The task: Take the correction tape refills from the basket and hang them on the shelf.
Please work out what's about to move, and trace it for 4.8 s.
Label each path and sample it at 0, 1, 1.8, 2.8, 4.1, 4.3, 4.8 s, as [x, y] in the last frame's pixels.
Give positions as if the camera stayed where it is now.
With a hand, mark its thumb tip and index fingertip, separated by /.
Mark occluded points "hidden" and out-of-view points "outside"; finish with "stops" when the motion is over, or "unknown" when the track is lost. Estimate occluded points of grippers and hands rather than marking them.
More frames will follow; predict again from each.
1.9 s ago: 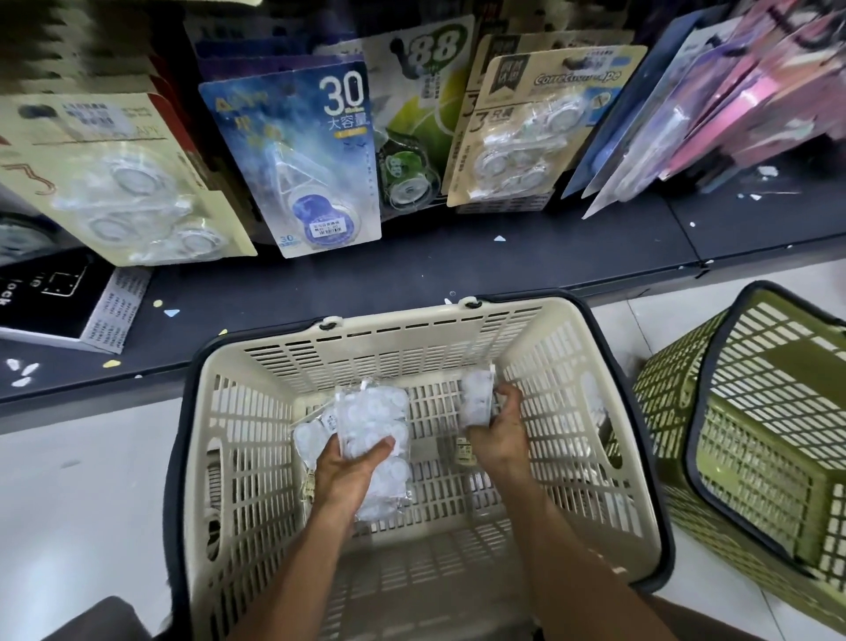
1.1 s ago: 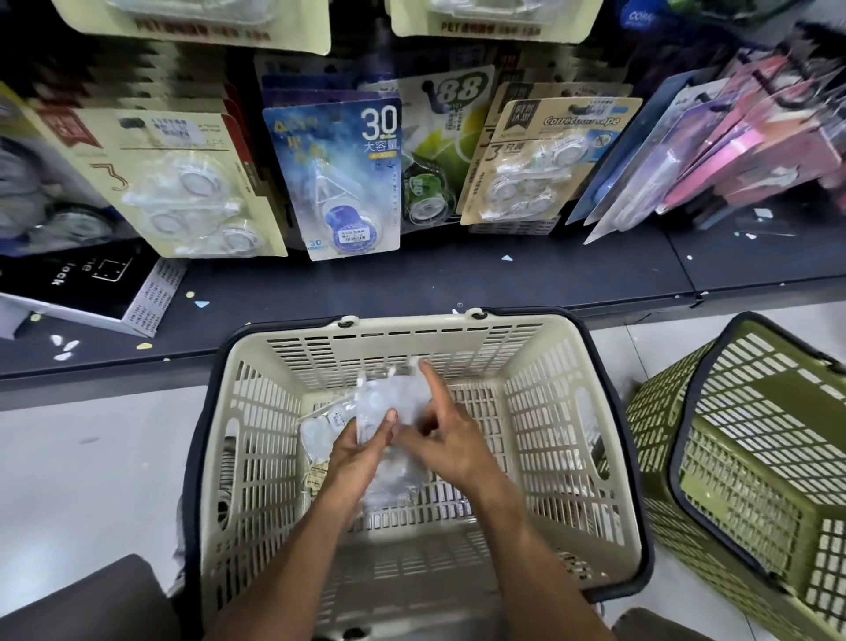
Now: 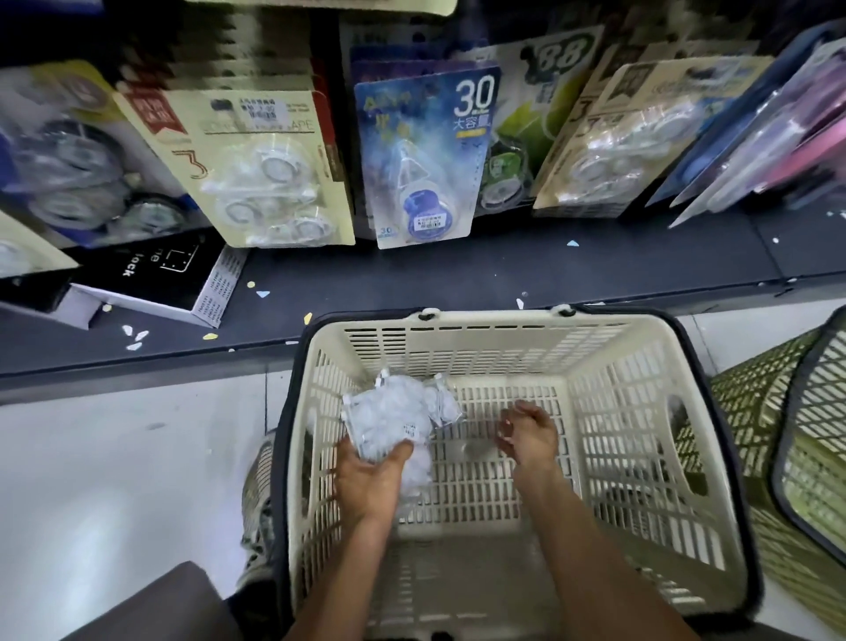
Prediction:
bunch of clear correction tape refill packs: [394, 426] [458, 456] [383, 424] [706, 302] outside outside outside
left hand: [411, 443]/[369, 433] [468, 436]/[421, 423] [409, 437]/[361, 438] [756, 332]/[644, 271] unknown
right hand: [497, 417]/[499, 409] [485, 391]/[494, 405] [413, 439]/[424, 445] outside/[819, 335] outside outside outside

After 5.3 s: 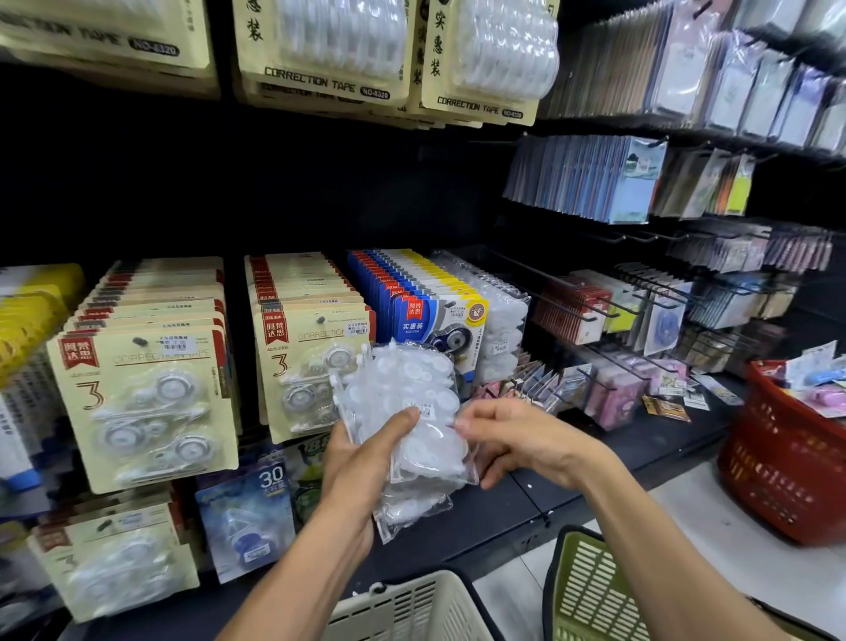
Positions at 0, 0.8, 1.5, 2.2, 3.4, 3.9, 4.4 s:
bunch of clear correction tape refill packs: [407, 430] [417, 425] [455, 367] [452, 358] [450, 367] [434, 361] [438, 366]
clear correction tape refill pack: hidden [589, 325] [599, 330] [597, 330] [506, 270] stops
clear correction tape refill pack: hidden hidden hidden hidden [459, 348] [555, 304] [587, 331]
left hand: [424, 410]/[389, 396] [417, 396]/[403, 396] [459, 329]/[429, 330] [457, 323]/[440, 331] [442, 319]/[440, 339] [434, 310]/[397, 333] [435, 320]/[416, 338]
right hand: [450, 428]/[455, 439] [604, 367]/[606, 349] [619, 365]/[622, 347] [619, 370]/[621, 352] [475, 378]/[482, 370] [563, 341]/[566, 326] [595, 355]/[610, 349]

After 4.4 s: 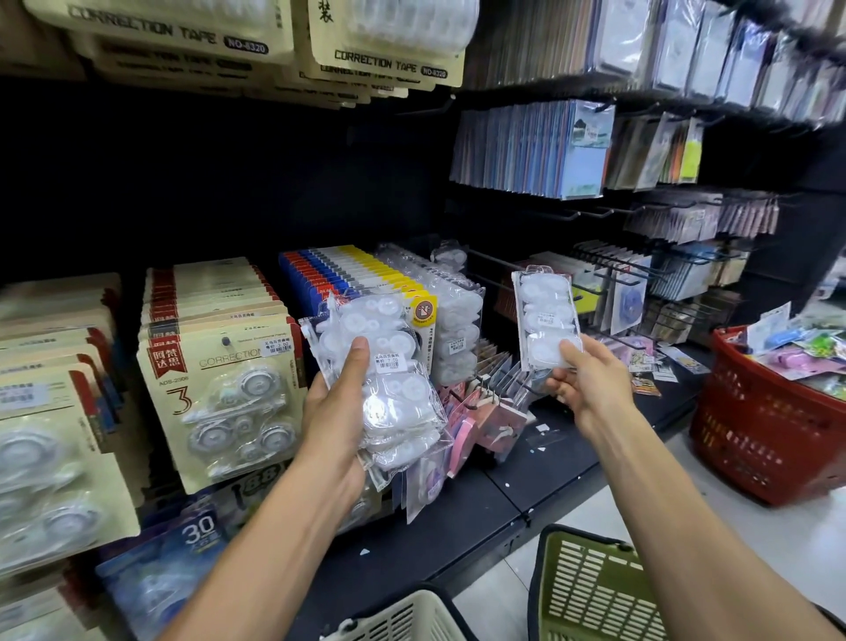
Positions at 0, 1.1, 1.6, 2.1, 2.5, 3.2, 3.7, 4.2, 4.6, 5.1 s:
bunch of clear correction tape refill packs: [378, 381] [392, 374] [374, 375] [379, 376] [380, 377] [384, 373] [382, 362] hidden hidden hidden
clear correction tape refill pack: [547, 320] [453, 263] [453, 263] [453, 263] [453, 263] hidden hidden hidden hidden hidden
clear correction tape refill pack: hidden [398, 361] [496, 303] [549, 317] [553, 322] [461, 269] stops
clear correction tape refill pack: hidden hidden hidden hidden hidden hidden [380, 353] [532, 303] [553, 318] [548, 322]
left hand: [364, 328]/[353, 348] [360, 351]/[383, 346] [349, 345]/[361, 341] [358, 347]/[368, 342] [357, 346]/[369, 342] [367, 343]/[375, 335] [369, 343]/[381, 333] [364, 345]/[363, 329] [374, 351]/[372, 335] [376, 352]/[375, 334]
right hand: [558, 346]/[573, 338] [428, 377]/[434, 382] [534, 322]/[530, 320] [581, 345]/[584, 337] [587, 347]/[594, 347] [498, 341]/[488, 343] [443, 364]/[443, 367] [557, 344]/[552, 341] [579, 353]/[578, 352] [577, 349]/[583, 351]

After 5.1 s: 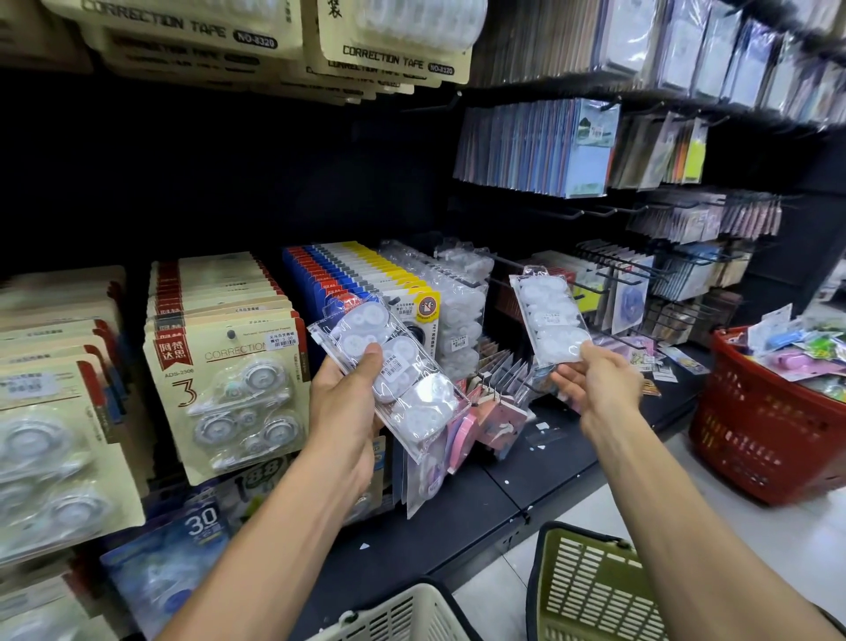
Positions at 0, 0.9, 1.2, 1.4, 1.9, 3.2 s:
clear correction tape refill pack: [551, 319] [499, 311] stops
clear correction tape refill pack: [390, 374] [397, 355] [432, 326] [522, 300] [552, 317] [523, 289]
left hand: [380, 347]/[379, 330] [383, 343]/[392, 326] [407, 342]/[398, 314] [413, 360]/[377, 313] [414, 409]/[370, 337] [414, 399]/[376, 329]
right hand: [578, 347]/[584, 349] [460, 379]/[451, 380] [492, 354]/[482, 351] [554, 344]/[546, 342] [579, 349]/[581, 351] [552, 310]/[557, 303]

